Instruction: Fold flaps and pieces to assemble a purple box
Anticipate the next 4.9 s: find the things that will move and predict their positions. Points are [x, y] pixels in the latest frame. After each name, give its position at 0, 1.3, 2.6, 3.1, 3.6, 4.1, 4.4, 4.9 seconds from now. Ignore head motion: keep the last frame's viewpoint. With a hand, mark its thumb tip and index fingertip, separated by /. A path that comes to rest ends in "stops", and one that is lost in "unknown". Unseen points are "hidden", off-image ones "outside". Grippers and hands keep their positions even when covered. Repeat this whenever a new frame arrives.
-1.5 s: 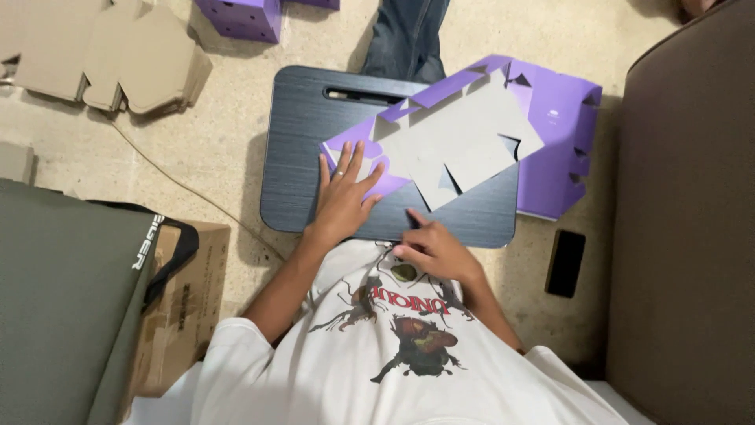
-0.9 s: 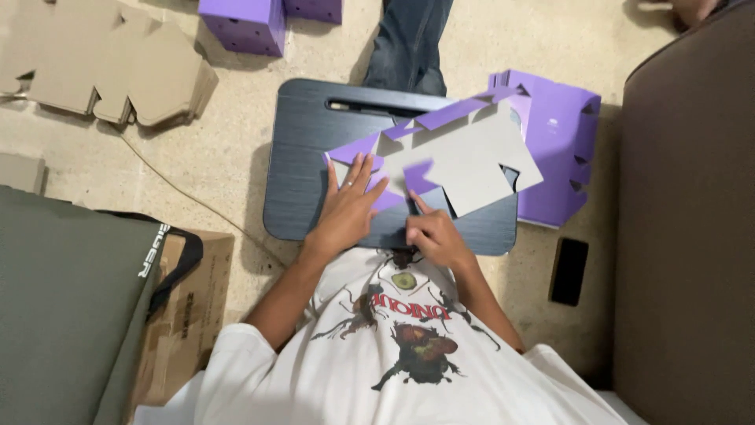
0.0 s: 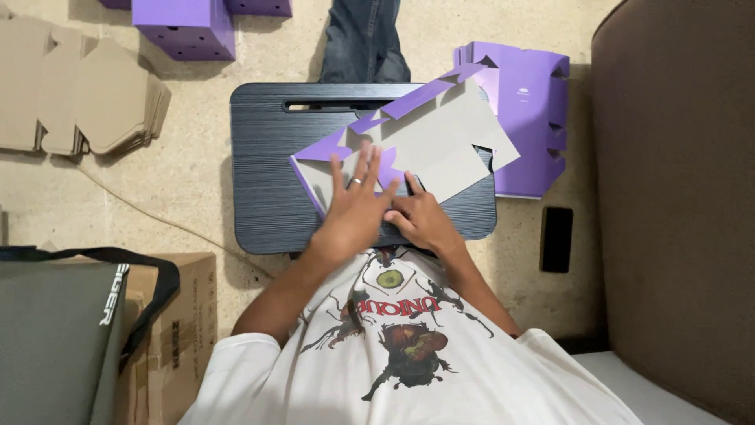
purple die-cut cardboard box blank with grey inside: [407, 148] [394, 145] [387, 146] [375, 154] [340, 166] [322, 174] [321, 177] [321, 181]
left hand: [385, 217]/[397, 179] [402, 220]/[405, 179] [396, 223]/[397, 182] [386, 231]/[385, 190] [393, 219]/[395, 175] [398, 200]/[392, 163] [397, 199]/[394, 165] [407, 215]/[406, 173]
right hand: [378, 216]/[398, 218] [407, 209]/[422, 213] [416, 185]/[436, 198] [401, 190]/[424, 204] [381, 206]/[398, 223] [446, 185]/[453, 212] [454, 173]/[453, 199] [446, 162]/[430, 198]

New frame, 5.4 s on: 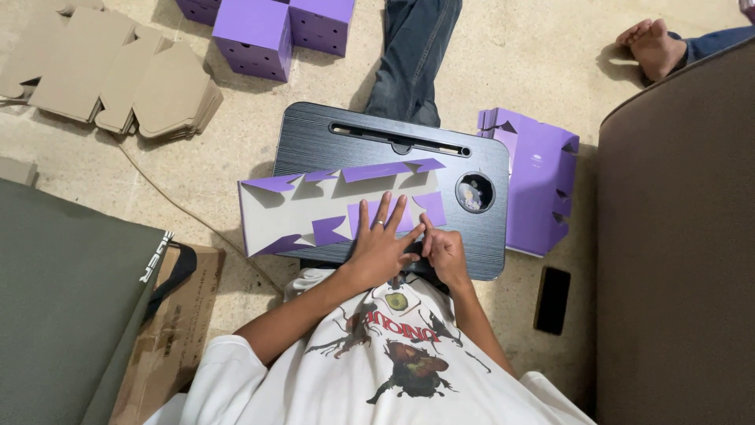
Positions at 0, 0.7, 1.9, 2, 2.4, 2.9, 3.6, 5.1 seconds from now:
purple die-cut cardboard box blank with grey inside: [344, 208] [343, 207] [386, 185] [403, 169] [410, 155] [385, 169] [386, 170] [393, 164]
left hand: [418, 258]/[422, 227] [418, 257]/[422, 227] [405, 261]/[417, 259] [405, 256]/[415, 254] [422, 234]/[429, 202] [405, 204]/[398, 178] [407, 205]/[407, 210] [402, 228]/[413, 212]
right hand: [436, 235]/[421, 257] [442, 223]/[439, 247] [472, 205]/[479, 197] [483, 205]/[491, 199] [473, 213]/[476, 211] [459, 213]/[460, 210] [458, 214]/[459, 215] [463, 213]/[460, 206]

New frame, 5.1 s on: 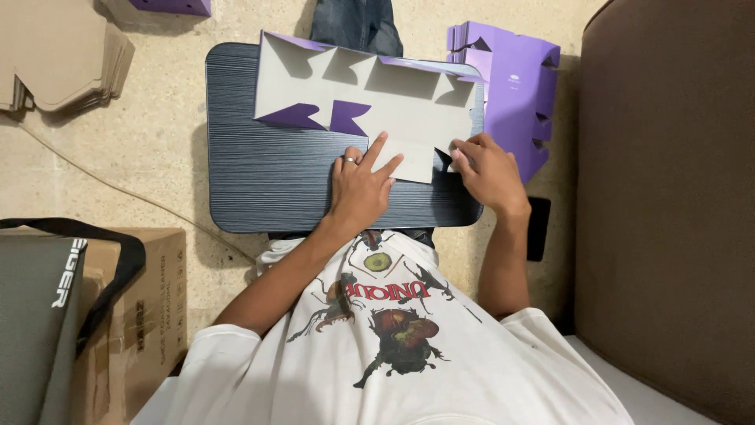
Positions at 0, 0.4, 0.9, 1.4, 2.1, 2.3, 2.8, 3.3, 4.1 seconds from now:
purple die-cut cardboard box blank with grey inside: [372, 106] [375, 109] [376, 114] [376, 114] [368, 109] [367, 106] [369, 93] [375, 69] [378, 59]
left hand: [391, 179]/[401, 160] [394, 181]/[401, 166] [396, 186]/[401, 174] [397, 185]/[401, 173] [432, 181]/[433, 168] [440, 131]/[449, 105] [448, 126]/[451, 95] [454, 106]/[459, 73] [454, 99]/[462, 71]
right hand: [455, 154]/[451, 145] [461, 153]/[459, 143] [472, 147]/[460, 147] [471, 147]/[457, 142] [470, 147]/[453, 137] [469, 148]/[450, 130] [468, 159]/[453, 128] [475, 142]/[458, 106] [463, 135]/[455, 99]

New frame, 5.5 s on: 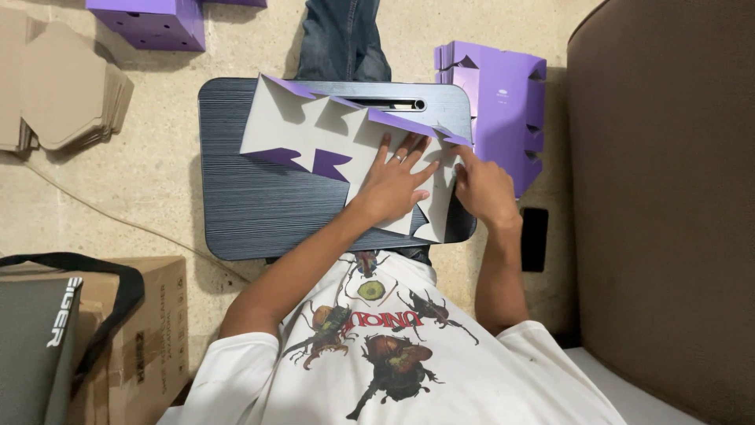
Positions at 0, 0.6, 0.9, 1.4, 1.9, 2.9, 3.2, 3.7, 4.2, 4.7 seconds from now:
left hand: [428, 194]/[435, 167] [432, 195]/[437, 168] [431, 196]/[436, 160] [441, 184]/[428, 152] [417, 157]/[422, 148] [424, 170]/[411, 180] [424, 171]/[414, 173] [427, 173]/[414, 175] [426, 173]/[413, 175] [424, 201]/[422, 178]
right hand: [458, 171]/[451, 157] [456, 165]/[446, 150] [469, 167]/[479, 146] [462, 159]/[459, 144] [426, 152]/[430, 144] [447, 165]/[448, 164] [410, 196]/[416, 184] [413, 190]/[414, 195] [429, 180]/[428, 181] [467, 160]/[463, 149]

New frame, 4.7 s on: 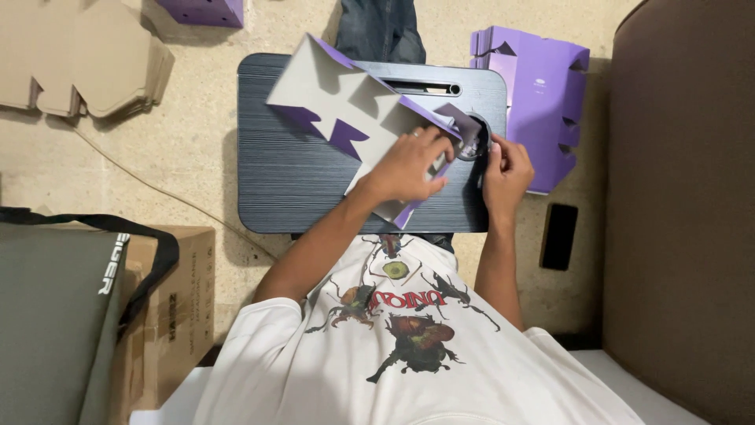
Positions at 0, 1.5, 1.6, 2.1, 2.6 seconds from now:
purple die-cut cardboard box blank with grey inside: [370, 128] [446, 152] stops
left hand: [446, 185]/[445, 162] [434, 211]/[451, 178] stops
right hand: [494, 146]/[491, 134] [493, 153]/[478, 142] stops

